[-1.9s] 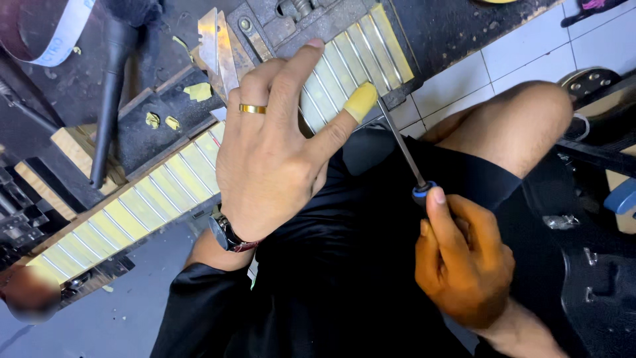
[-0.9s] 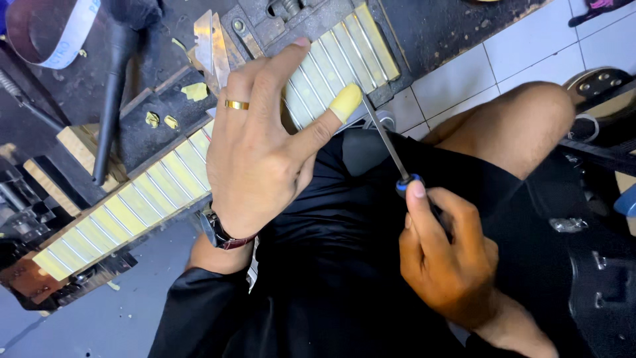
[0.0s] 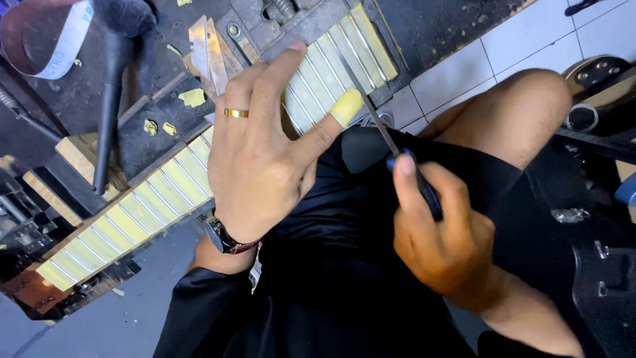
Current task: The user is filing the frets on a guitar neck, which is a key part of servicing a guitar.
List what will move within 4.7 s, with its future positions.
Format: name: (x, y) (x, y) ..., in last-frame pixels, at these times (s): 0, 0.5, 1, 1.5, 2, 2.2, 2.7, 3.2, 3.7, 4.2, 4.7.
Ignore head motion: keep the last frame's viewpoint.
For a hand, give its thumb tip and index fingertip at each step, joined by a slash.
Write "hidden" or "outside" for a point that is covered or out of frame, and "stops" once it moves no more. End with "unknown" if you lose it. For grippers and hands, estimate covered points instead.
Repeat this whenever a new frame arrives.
fret file with black and blue handle: (389, 141) (395, 157) (396, 162) (400, 172) (398, 166) (362, 97) (384, 101) (402, 151) (369, 94) (384, 125) (391, 119)
left hand: (309, 111)/(354, 92) (309, 108)/(353, 84) (320, 108)/(339, 79) (346, 119)/(299, 58) (339, 117)/(304, 60) (318, 104)/(347, 91) (332, 116)/(339, 99) (327, 111)/(346, 92) (326, 108)/(352, 87) (320, 105)/(347, 82) (323, 104)/(347, 85)
right hand: (412, 186)/(399, 161) (411, 200)/(414, 173) (407, 192)/(400, 175) (404, 197)/(404, 186) (404, 190)/(402, 178) (388, 153)/(376, 132) (412, 164)/(402, 124) (430, 200)/(432, 155) (401, 151)/(389, 109) (416, 183)/(405, 142) (420, 168)/(409, 123)

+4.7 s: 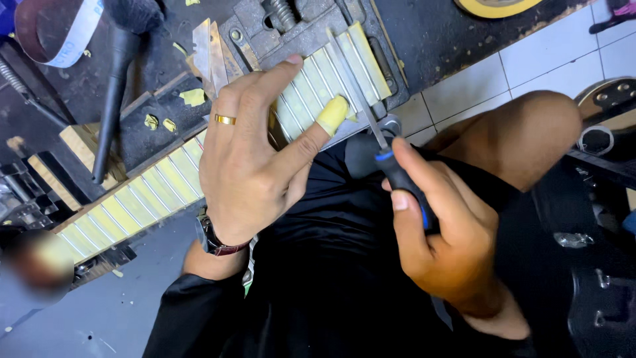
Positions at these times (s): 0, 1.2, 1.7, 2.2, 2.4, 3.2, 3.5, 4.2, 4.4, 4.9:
fret file with black and blue handle: (380, 138) (378, 154) (360, 113) (361, 125) (386, 117) (373, 142) (398, 189) (399, 182) (373, 129) (395, 179)
left hand: (315, 118)/(337, 102) (308, 114)/(331, 90) (310, 116)/(328, 97) (316, 120)/(326, 100) (322, 129)/(312, 105) (326, 121)/(330, 114) (327, 119)/(325, 99) (326, 118)/(333, 120) (327, 120)/(332, 113) (330, 120)/(330, 105)
right hand: (404, 189)/(398, 144) (400, 201)/(393, 157) (389, 171)/(379, 124) (385, 181)/(377, 133) (405, 178)/(400, 126) (393, 189)/(390, 151) (412, 223)/(412, 191) (417, 226)/(420, 190) (391, 184)/(391, 144) (404, 218)/(408, 193)

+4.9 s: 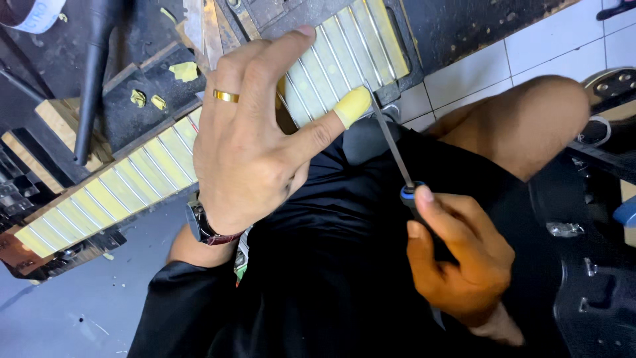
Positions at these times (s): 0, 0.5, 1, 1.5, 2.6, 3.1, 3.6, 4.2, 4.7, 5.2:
fret file with black and blue handle: (404, 173) (437, 166) (402, 167) (383, 124) (407, 176) (434, 147) (406, 176) (396, 155) (396, 162) (374, 106)
left hand: (339, 107)/(341, 90) (338, 108)/(344, 104) (340, 106)/(351, 99) (330, 103)/(360, 95) (336, 104)/(339, 96) (333, 113)/(316, 93) (339, 113)/(322, 73) (348, 110)/(298, 46) (336, 109)/(326, 90) (349, 111)/(298, 49)
right hand: (411, 214)/(417, 188) (443, 218)/(459, 185) (417, 221)/(426, 187) (404, 182)/(404, 144) (420, 224)/(423, 185) (443, 206)/(458, 167) (412, 218)/(415, 199) (403, 200)/(415, 168) (405, 212)/(415, 185) (391, 161)/(387, 133)

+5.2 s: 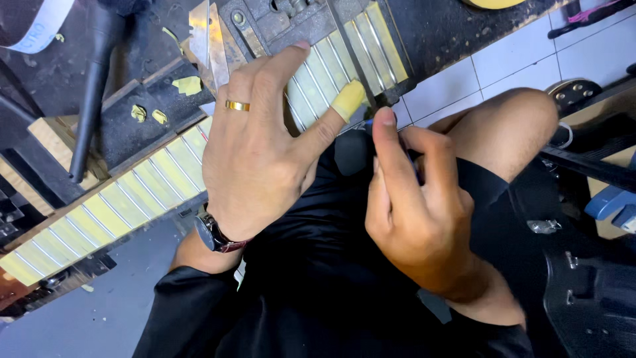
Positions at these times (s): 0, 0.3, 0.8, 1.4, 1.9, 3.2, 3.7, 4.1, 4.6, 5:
fret file with black and blue handle: (372, 103) (401, 154) (405, 153) (386, 138) (382, 121) (527, 133) (509, 106) (502, 103) (501, 98) (509, 102)
left hand: (349, 110)/(299, 52) (352, 119)/(304, 53) (336, 110)/(301, 56) (344, 109)/(325, 64) (348, 107)/(304, 51) (345, 116)/(300, 75) (353, 141)/(314, 60) (344, 179)/(338, 136) (356, 143)/(337, 89) (333, 140)/(332, 100)
right hand: (390, 155)/(386, 128) (408, 194)/(420, 164) (416, 208)/(431, 174) (398, 191)/(401, 156) (393, 173)/(392, 140) (496, 165)/(531, 138) (491, 142)/(513, 114) (489, 139)/(508, 110) (490, 135)/(509, 105) (496, 138)/(515, 109)

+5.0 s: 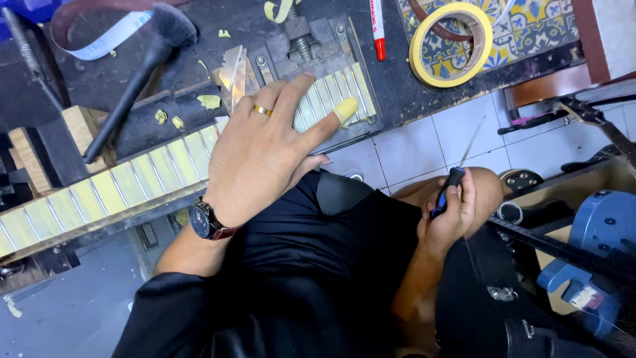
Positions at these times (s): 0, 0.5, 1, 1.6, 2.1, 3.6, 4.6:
fret file with black and blue handle: (462, 162) (461, 181) (452, 171) (390, 187) (378, 186) (379, 187) (382, 176)
left hand: (323, 154)/(328, 119) (325, 146)/(343, 118) (324, 133)/(342, 123) (339, 138)/(338, 125) (339, 132)/(322, 84) (341, 123)/(341, 109) (329, 117)/(331, 89)
right hand: (453, 189)/(467, 169) (450, 205)/(468, 188) (442, 198)/(458, 178) (402, 232)/(412, 199) (387, 228)/(396, 201) (394, 224)/(394, 194) (401, 205)/(398, 177)

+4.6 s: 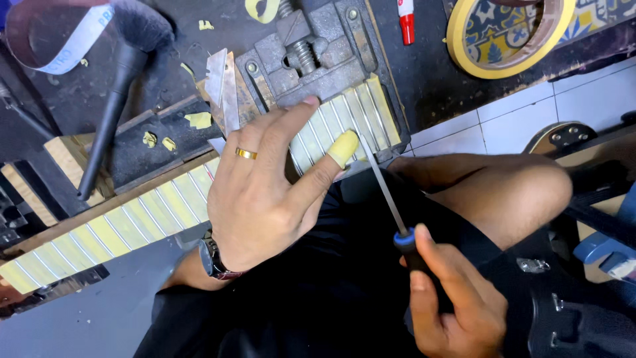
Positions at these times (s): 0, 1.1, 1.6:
fret file with black and blue handle: (397, 219) (386, 196) (426, 242)
left hand: (330, 153)/(329, 129) (333, 160)/(328, 147) (334, 161)/(322, 151)
right hand: (419, 259)/(416, 221) (408, 244)/(409, 201) (452, 285)/(444, 246)

